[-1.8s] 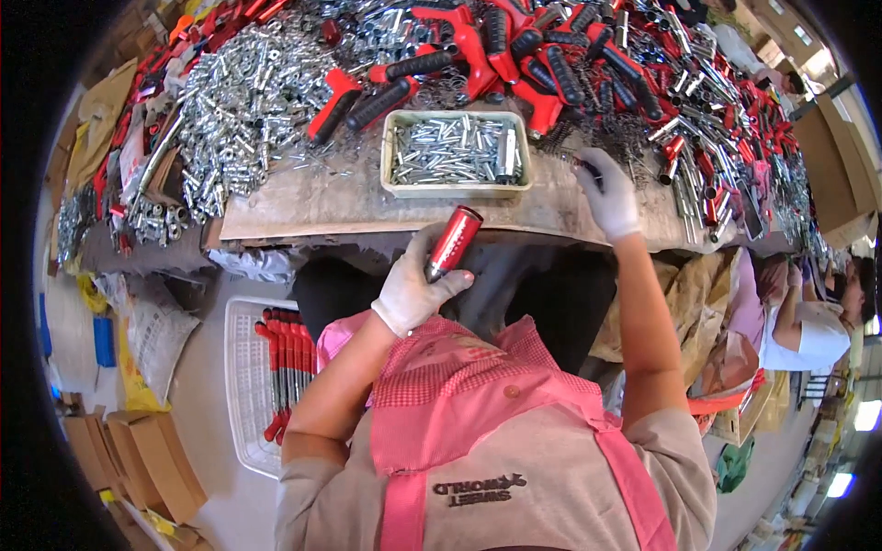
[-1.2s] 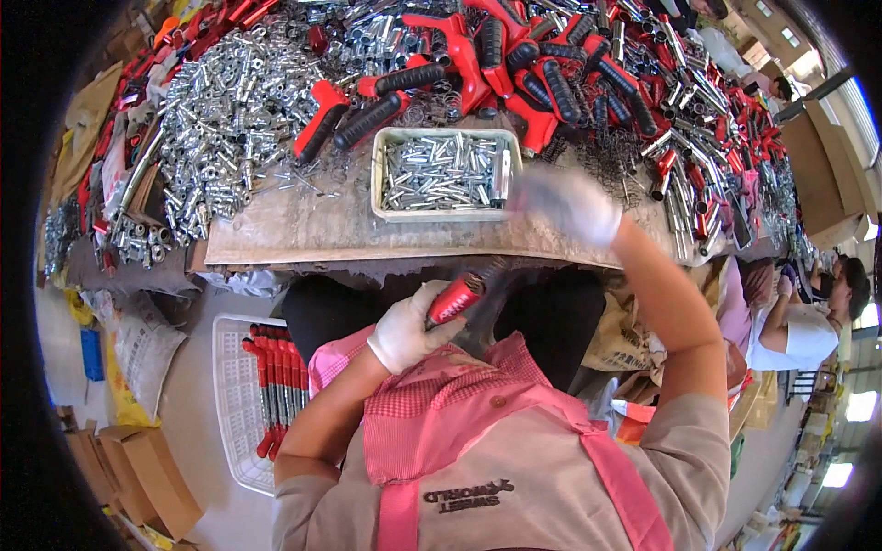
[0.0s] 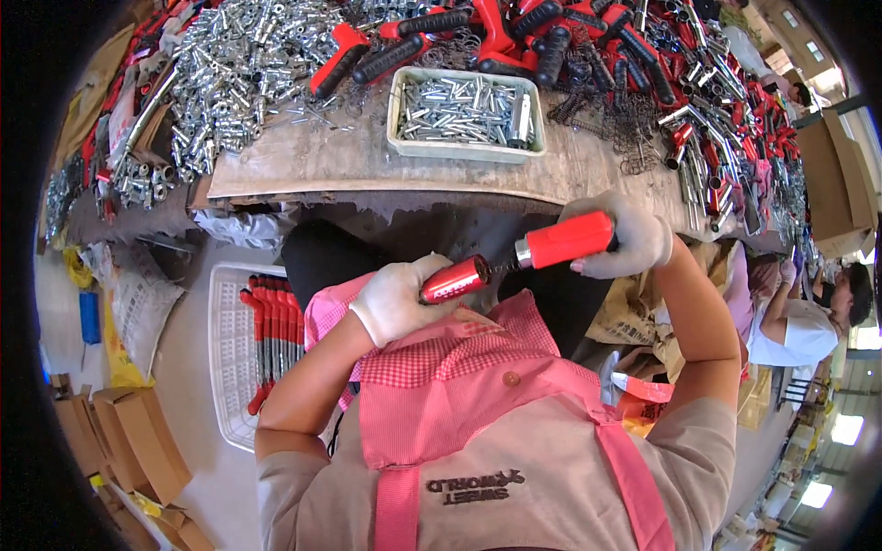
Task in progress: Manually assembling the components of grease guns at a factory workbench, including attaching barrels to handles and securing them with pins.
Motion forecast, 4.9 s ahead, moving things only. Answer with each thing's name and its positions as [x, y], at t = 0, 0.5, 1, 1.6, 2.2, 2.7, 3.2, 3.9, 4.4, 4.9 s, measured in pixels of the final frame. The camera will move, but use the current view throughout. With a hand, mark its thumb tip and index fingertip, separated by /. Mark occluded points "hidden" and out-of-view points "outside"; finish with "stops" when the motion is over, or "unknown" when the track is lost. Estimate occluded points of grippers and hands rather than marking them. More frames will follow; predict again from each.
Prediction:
red and silver grease gun barrel: [453, 281] [459, 339] [466, 339] [388, 225] [361, 197] [335, 174] [310, 192] [298, 206] [296, 203] [312, 214]
red and black pistol handle: [571, 240] [539, 311] [525, 281] [500, 295] [476, 254] [461, 253] [367, 287] [277, 289] [246, 266] [262, 286]
silver valve stem: hidden hidden hidden hidden hidden hidden hidden [302, 112] [317, 130] [329, 148]
left hand: [459, 308]/[452, 275] [459, 370]/[480, 333] [456, 372]/[475, 344] [366, 209]/[376, 178] [308, 133]/[335, 136] [303, 132]/[330, 129] [281, 165]/[310, 147] [288, 199]/[317, 189] [296, 196]/[313, 187] [311, 209]/[329, 205]
right hand: [579, 269]/[567, 241] [555, 323]/[535, 301] [531, 314]/[514, 309] [505, 251]/[463, 284] [463, 272]/[440, 247] [447, 265]/[418, 237] [379, 90]/[376, 81] [302, 134]/[288, 109] outside/[327, 18] outside

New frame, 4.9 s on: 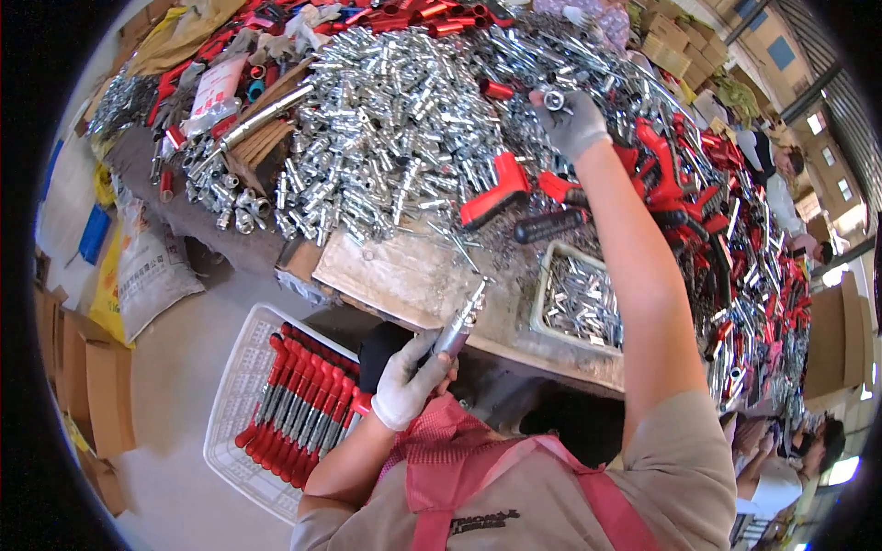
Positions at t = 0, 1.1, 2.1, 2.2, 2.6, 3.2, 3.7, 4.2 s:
red and silver grease gun barrel: [440, 355] [541, 414] [570, 453] [562, 448] [568, 464] [525, 422] [491, 435] [495, 434]
red and black pistol handle: [364, 402] [510, 475] [450, 445] [451, 446] [462, 455] [571, 459] [508, 456] [507, 452]
silver valve stem: [475, 298] [587, 344] hidden hidden hidden hidden hidden hidden
silver nozzle cap: [554, 101] [666, 365] [637, 450] [623, 438] [609, 458] [488, 392] [467, 406] [473, 405]
left hand: [446, 355]/[454, 349] [572, 422]/[570, 405] [566, 454]/[574, 432] [569, 457]/[576, 434] [575, 465]/[577, 447] [476, 332]/[477, 327] [483, 419]/[490, 422] [490, 422]/[493, 427]
right hand: [562, 92]/[552, 93] [660, 380]/[660, 357] [632, 450]/[634, 421] [633, 434]/[645, 391] [669, 444]/[646, 449] [557, 480]/[567, 445] [521, 468]/[523, 448] [522, 458]/[524, 443]

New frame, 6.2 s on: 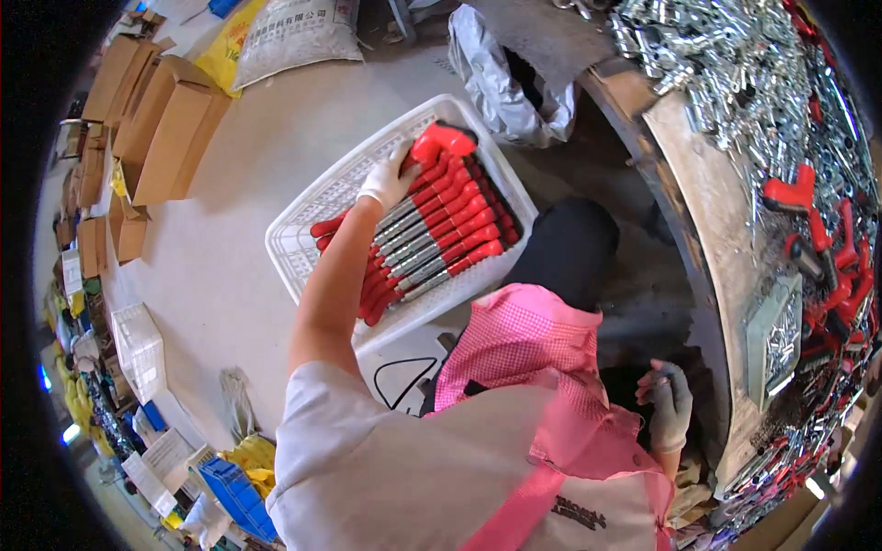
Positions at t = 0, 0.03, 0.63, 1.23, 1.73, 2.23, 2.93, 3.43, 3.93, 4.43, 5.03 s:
red and silver grease gun barrel: [401, 167] [399, 169] [376, 258] [426, 281] [418, 290] [409, 291] hidden hidden hidden hidden hidden
red and black pistol handle: [441, 141] [437, 145] [327, 264] [371, 288] [365, 309] [373, 311] hidden hidden hidden hidden hidden
silver plunger rod: hidden hidden hidden hidden hidden hidden hidden [751, 464] [760, 459] [789, 445] [786, 445]
left hand: [418, 167]/[411, 138] [410, 172]/[404, 145] [358, 246]/[358, 248] [409, 285]/[408, 287] [394, 304]/[390, 304] [479, 245]/[479, 217] [470, 190]/[455, 166] [644, 337]/[658, 342] [693, 384]/[703, 390] [729, 356]/[739, 361] [721, 381]/[728, 387]
right hand: [664, 377]/[656, 364] [659, 375]/[652, 363] [632, 366]/[629, 353] [626, 376]/[624, 365] [620, 379]/[620, 368] [616, 382]/[619, 371] [612, 387]/[615, 375] [742, 469]/[745, 470] [754, 459]/[751, 455] [785, 441]/[779, 439] [777, 442]/[773, 448]

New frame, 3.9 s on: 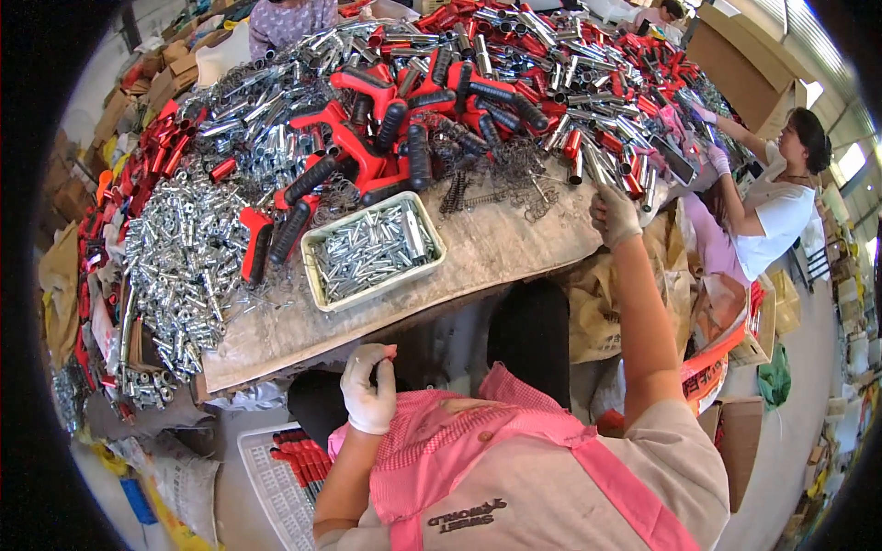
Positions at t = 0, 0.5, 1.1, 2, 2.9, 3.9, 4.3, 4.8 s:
silver slotted metal sleeve: [413, 231] [413, 231] [413, 231] [376, 230] [303, 376] [283, 369] [332, 334] [414, 304]
silver plunger rod: [597, 171] [590, 122] [597, 122] [463, 257] [328, 394] [339, 385] [366, 365] [411, 354]
left hand: [385, 364]/[390, 355] [353, 333]/[357, 321] [389, 330]/[395, 321] [371, 225]/[364, 211] [286, 367]/[301, 348] [259, 357]/[264, 334] [330, 339]/[343, 321] [400, 341]/[418, 328]
right hand: [594, 184]/[591, 187] [581, 133]/[583, 141] [589, 140]/[601, 141] [483, 271]/[478, 246] [323, 253]/[326, 234] [393, 394]/[386, 395] [408, 357]/[404, 362] [416, 292]/[405, 285]

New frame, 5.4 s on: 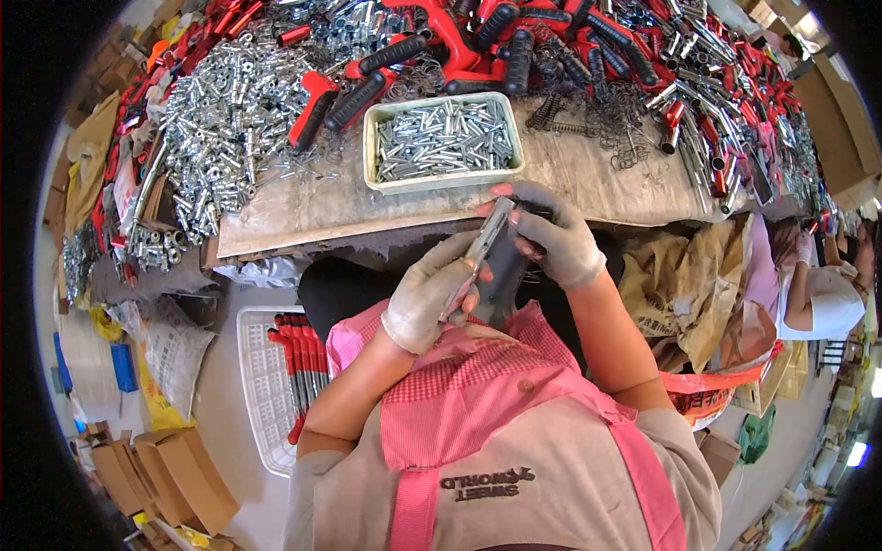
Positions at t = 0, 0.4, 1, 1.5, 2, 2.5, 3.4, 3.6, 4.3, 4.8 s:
silver slotted metal sleeve: [492, 227] [495, 230] [494, 238] [505, 239] [505, 238] [506, 245] [508, 255] [511, 255] [406, 227] [486, 265]
silver plunger rod: [463, 281] [465, 280] [461, 278] [472, 281] [474, 281] [476, 287] [487, 293] [486, 291] [627, 230] [664, 152]
left hand: [470, 265]/[479, 237] [471, 265]/[478, 238] [472, 276]/[479, 242] [476, 275]/[485, 249] [477, 277]/[484, 249] [482, 277]/[492, 251] [497, 295]/[497, 250] [491, 291]/[495, 262] [384, 190]/[396, 175] [475, 233]/[492, 233]
right hand: [515, 217]/[496, 193] [511, 228]/[500, 195] [512, 239]/[506, 195] [531, 213]/[519, 200] [521, 233]/[511, 207] [525, 232]/[517, 209] [524, 244]/[519, 227] [530, 241]/[521, 226] [626, 213]/[635, 186] [717, 209]/[718, 204]

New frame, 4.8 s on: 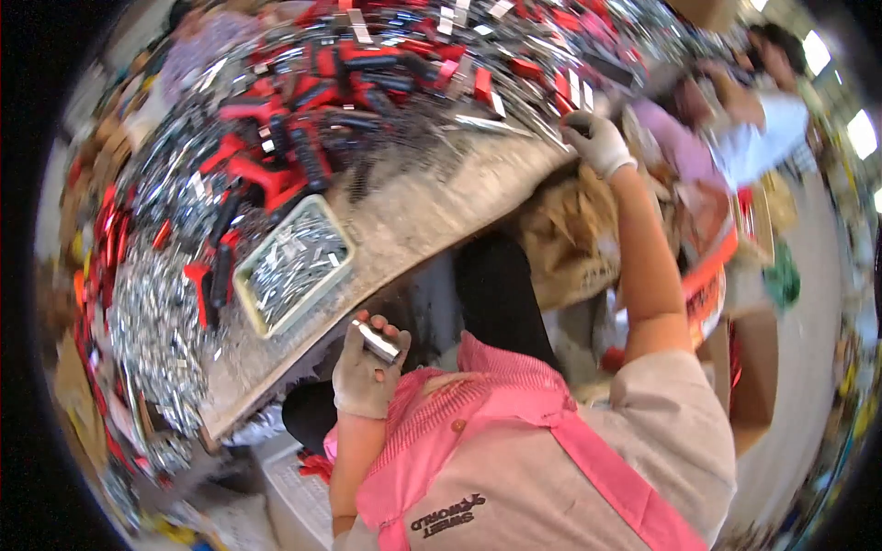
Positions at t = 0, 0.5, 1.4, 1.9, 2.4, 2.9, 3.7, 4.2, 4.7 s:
silver slotted metal sleeve: [376, 343] [451, 374] [479, 398] [489, 385] [466, 379] [418, 383] [378, 331] [341, 332] [317, 364]
bunch of silver plunger rods: hidden hidden [606, 408] [617, 422] [680, 380] [493, 109] [442, 136] stops
silver plunger rod: hidden hidden hidden hidden hidden hidden [468, 64] [412, 321] [353, 360]
left hand: [351, 326]/[363, 316] [446, 339]/[460, 341] [476, 364]/[488, 367] [488, 358]/[491, 360] [461, 355]/[466, 356] [407, 359]/[410, 359] [347, 319]/[362, 310] [307, 331]/[315, 314] [285, 368]/[292, 358]
right hand: [562, 131]/[562, 125] [653, 443]/[652, 445] [605, 411]/[603, 407] [613, 421]/[617, 415] [673, 402]/[671, 385] [489, 126]/[493, 118] [506, 79]/[496, 88] [462, 313]/[457, 310] [392, 391]/[371, 371]

